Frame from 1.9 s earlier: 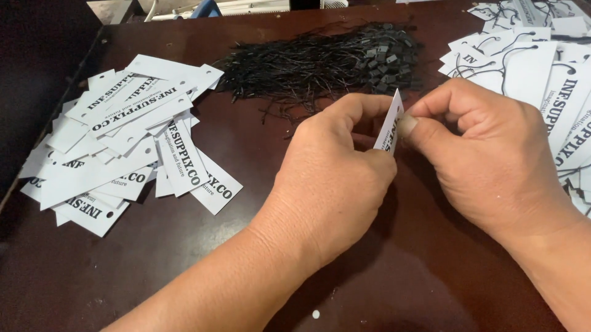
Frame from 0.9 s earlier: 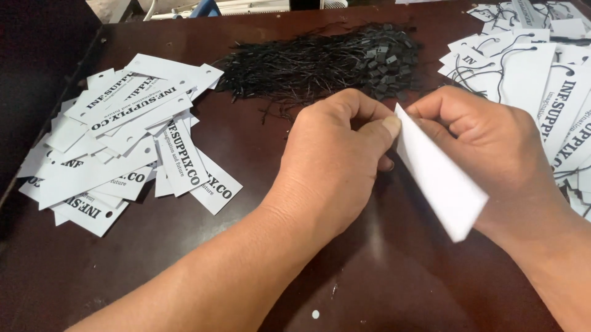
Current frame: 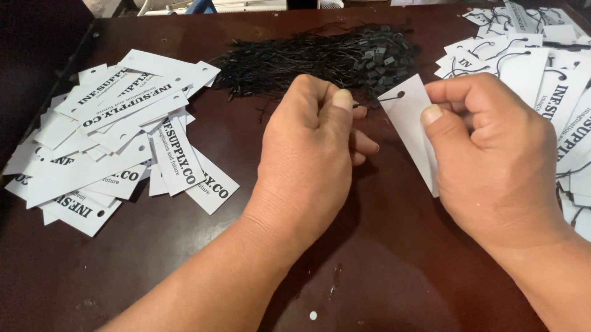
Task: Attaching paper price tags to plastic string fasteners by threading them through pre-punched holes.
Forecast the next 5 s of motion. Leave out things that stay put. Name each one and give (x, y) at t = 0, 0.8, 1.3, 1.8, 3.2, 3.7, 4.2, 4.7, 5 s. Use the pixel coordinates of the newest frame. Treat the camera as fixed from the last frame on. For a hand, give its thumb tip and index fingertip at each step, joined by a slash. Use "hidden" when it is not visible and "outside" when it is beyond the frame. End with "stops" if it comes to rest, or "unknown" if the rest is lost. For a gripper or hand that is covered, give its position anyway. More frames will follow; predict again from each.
white paper tag: (417, 132) (431, 111) (490, 72) (541, 59) hidden (449, 113) stops
black string fastener: (379, 100) (393, 95) (426, 100) (489, 77) hidden hidden hidden hidden hidden
white paper tag: (211, 186) (211, 186) (211, 186) (211, 186) (211, 186) (202, 188) (205, 176) (204, 164) (203, 161)
left hand: (341, 93)/(347, 115) (355, 79)/(369, 106) (372, 108)/(375, 129) (378, 152)/(368, 163) (199, 80)/(199, 86) (116, 35)/(138, 61) (111, 36)/(130, 58) (141, 42)/(143, 59) (39, 29)/(47, 34)
right hand: (434, 115)/(429, 99) (458, 111)/(443, 103) (490, 90)/(504, 83) (555, 80)/(554, 63) (452, 86)/(443, 59) (213, 182)/(248, 148) (222, 179)/(237, 169) (201, 192)/(228, 160) (220, 177)/(227, 160)

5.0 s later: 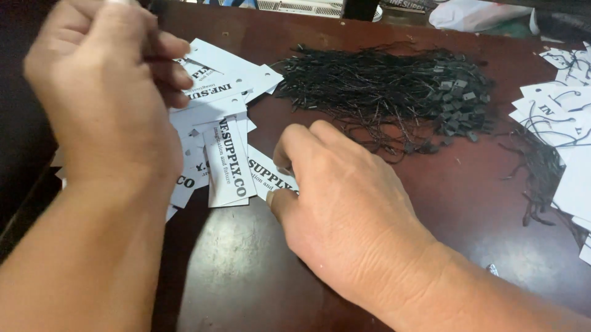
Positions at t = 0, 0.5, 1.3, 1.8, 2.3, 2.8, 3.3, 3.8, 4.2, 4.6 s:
white paper tag: (268, 177) (276, 181) (289, 187) stops
black string fastener: hidden hidden hidden hidden (434, 148) (434, 148) (443, 159) (504, 150) (510, 141) (534, 135)
left hand: (137, 19)/(143, 25) (111, 37)/(125, 39) (243, 121)/(214, 103) (284, 93)/(265, 65) (366, 160)/(363, 151) (356, 156)/(354, 151) (382, 149)/(385, 145) (478, 166)/(494, 156) (456, 144)/(454, 145) (436, 127)/(439, 144)
right hand: (283, 197)/(291, 178) (247, 164)/(271, 156) (313, 162)/(310, 163) (490, 151)/(483, 138) (474, 167)/(453, 152) (473, 165)/(460, 146) (477, 159)/(477, 170) (504, 158)/(502, 156) (528, 135)/(525, 130) (552, 133)/(542, 121)

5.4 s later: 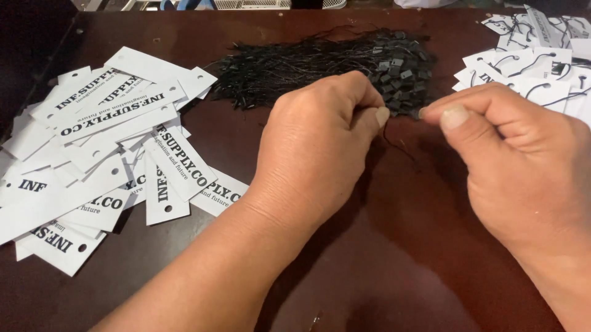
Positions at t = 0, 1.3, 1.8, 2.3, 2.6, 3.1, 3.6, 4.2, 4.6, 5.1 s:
white paper tag: (120, 113) (120, 113) (120, 113) (120, 113) (120, 113) (120, 113) (126, 110) (133, 107) (143, 73) (387, 136)
black string fastener: (406, 134) (441, 143) (455, 123) (451, 129) (411, 144) (414, 154) (405, 144) (397, 150) (398, 151) (407, 139)
left hand: (376, 113)/(374, 125) (351, 99)/(367, 91) (322, 89)/(328, 100) (370, 112)/(384, 113) (392, 131)/(414, 84) (411, 137)/(427, 86) (166, 81)/(154, 70) (157, 105)/(119, 99) (108, 80)/(125, 48) (349, 164)/(365, 148)
right hand: (448, 106)/(432, 113) (476, 109)/(456, 122) (475, 100)/(465, 107) (483, 109)/(479, 79) (415, 139)/(426, 119) (411, 161)/(410, 149) (416, 137)/(416, 154) (407, 147)/(412, 168) (405, 149)/(408, 168) (422, 135)/(426, 133)

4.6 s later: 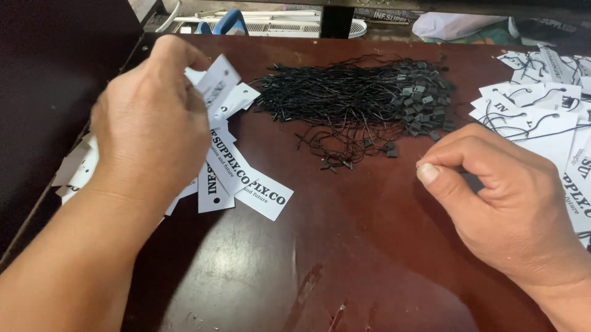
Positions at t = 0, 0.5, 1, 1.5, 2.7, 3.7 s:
white paper tag: (212, 88) (418, 147) (416, 188) (419, 209) (481, 233) (455, 189)
black string fastener: (419, 164) (431, 154) (434, 150) (434, 151) hidden (422, 152)
left hand: (181, 91)/(195, 67) (381, 169)/(392, 159) (408, 158)/(436, 155) (425, 179)/(446, 159) (404, 179)/(403, 182) (366, 177)/(364, 187)
right hand: (426, 163)/(428, 179) (441, 151)/(444, 150) (441, 157)/(445, 157) (438, 157)/(443, 158) (444, 173)/(416, 168) (463, 151)/(459, 144)

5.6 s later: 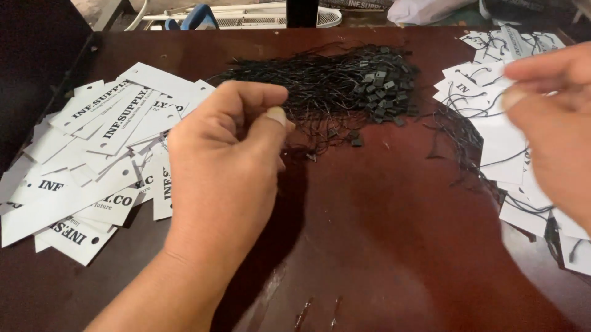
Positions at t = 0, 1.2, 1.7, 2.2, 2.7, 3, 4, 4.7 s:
black string fastener: (349, 138) (360, 145) (372, 136) (387, 118) (377, 135) (401, 114) (399, 148) (382, 141)
left hand: (278, 119)/(290, 103) (281, 128)/(297, 124) (358, 154)/(361, 142) (333, 122)/(338, 127) (359, 137)/(357, 140) (331, 118)/(331, 122) (392, 131)/(401, 77) (223, 110)/(208, 94)

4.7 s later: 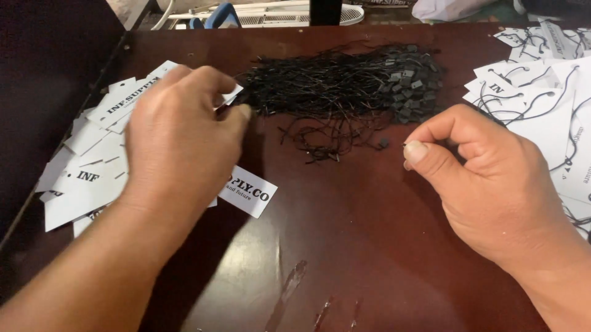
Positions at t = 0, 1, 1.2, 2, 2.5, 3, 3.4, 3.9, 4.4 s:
black string fastener: (405, 144) (403, 148) (403, 148) (403, 148) (403, 146) (417, 132) (420, 132) (417, 138) (418, 147)
white paper tag: hidden hidden hidden (218, 112) (268, 124) (401, 152) (411, 151) (413, 138) (419, 142)
left hand: (245, 109)/(231, 93) (184, 119)/(184, 123) (174, 96)/(170, 116) (188, 111)/(191, 84) (252, 131)/(270, 112) (377, 172)/(409, 137) (399, 177)/(424, 139) (417, 148)/(420, 149) (411, 158)/(424, 154)
right hand: (416, 149)/(414, 159) (414, 152)/(413, 163) (413, 152)/(415, 162) (413, 152)/(412, 160) (411, 150)/(412, 157) (428, 138)/(431, 144) (430, 141)/(430, 148) (416, 147)/(419, 161) (425, 154)/(423, 170)

